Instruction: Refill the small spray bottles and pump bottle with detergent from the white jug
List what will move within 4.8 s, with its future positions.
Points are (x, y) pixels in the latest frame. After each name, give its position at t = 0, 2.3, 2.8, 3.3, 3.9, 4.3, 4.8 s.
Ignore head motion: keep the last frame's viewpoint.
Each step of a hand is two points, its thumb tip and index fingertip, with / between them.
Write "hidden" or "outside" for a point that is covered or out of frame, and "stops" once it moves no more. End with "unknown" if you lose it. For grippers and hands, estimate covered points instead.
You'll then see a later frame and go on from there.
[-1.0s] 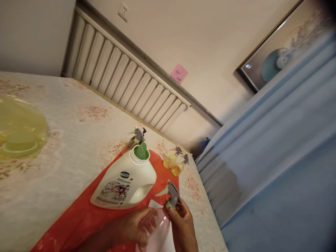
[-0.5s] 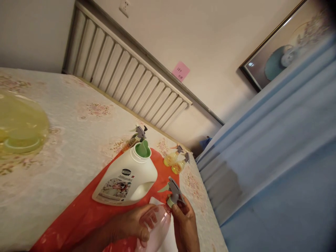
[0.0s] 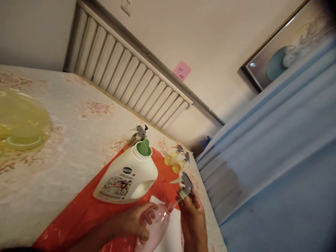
white detergent jug: (129, 176) (129, 176) (128, 176) (123, 170) (146, 143) (179, 165) (189, 218)
clear pink spray bottle: hidden (146, 228) hidden hidden (140, 220) (139, 207) (134, 197)
grey and green spray head with tube: (186, 185) (168, 190) hidden hidden (152, 196) stops
right hand: (186, 194)/(188, 186) (169, 188)/(171, 191) (144, 185)/(145, 176) (140, 172)/(143, 171) (161, 147)/(165, 149) (195, 161)/(199, 167) (198, 204)/(200, 203)

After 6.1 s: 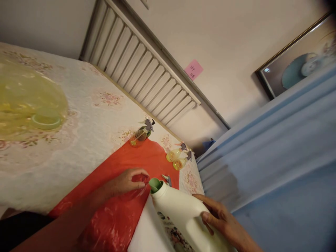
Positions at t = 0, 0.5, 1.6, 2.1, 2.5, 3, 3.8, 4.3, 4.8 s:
white detergent jug: (187, 220) (188, 219) (192, 217) stops
right hand: (201, 213)/(189, 201) (198, 208)/(187, 197) (199, 202)/(188, 191) stops

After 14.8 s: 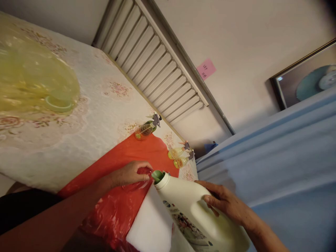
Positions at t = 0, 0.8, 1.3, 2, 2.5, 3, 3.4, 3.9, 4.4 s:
white detergent jug: (196, 211) (197, 212) (197, 212) (197, 212) (191, 214) (188, 214) (187, 214) (190, 204) (175, 168)
clear pink spray bottle: (143, 174) (144, 174) (144, 174) (144, 174) (144, 174) (144, 174) (143, 174) (142, 172) (128, 167)
left hand: (148, 177)/(153, 172) (148, 177)/(153, 172) (148, 177)/(153, 172) (148, 177)/(153, 172) (148, 177)/(153, 172) (148, 177)/(153, 172) (148, 177)/(153, 172) (148, 173)/(152, 168) (138, 162)/(138, 156)
right hand: (202, 196)/(191, 186) (201, 196)/(191, 186) (202, 195)/(191, 186) (201, 195)/(191, 185) (201, 201)/(190, 189) (200, 205)/(189, 193) (199, 206)/(187, 195) (200, 199)/(203, 200) (187, 178)/(187, 171)

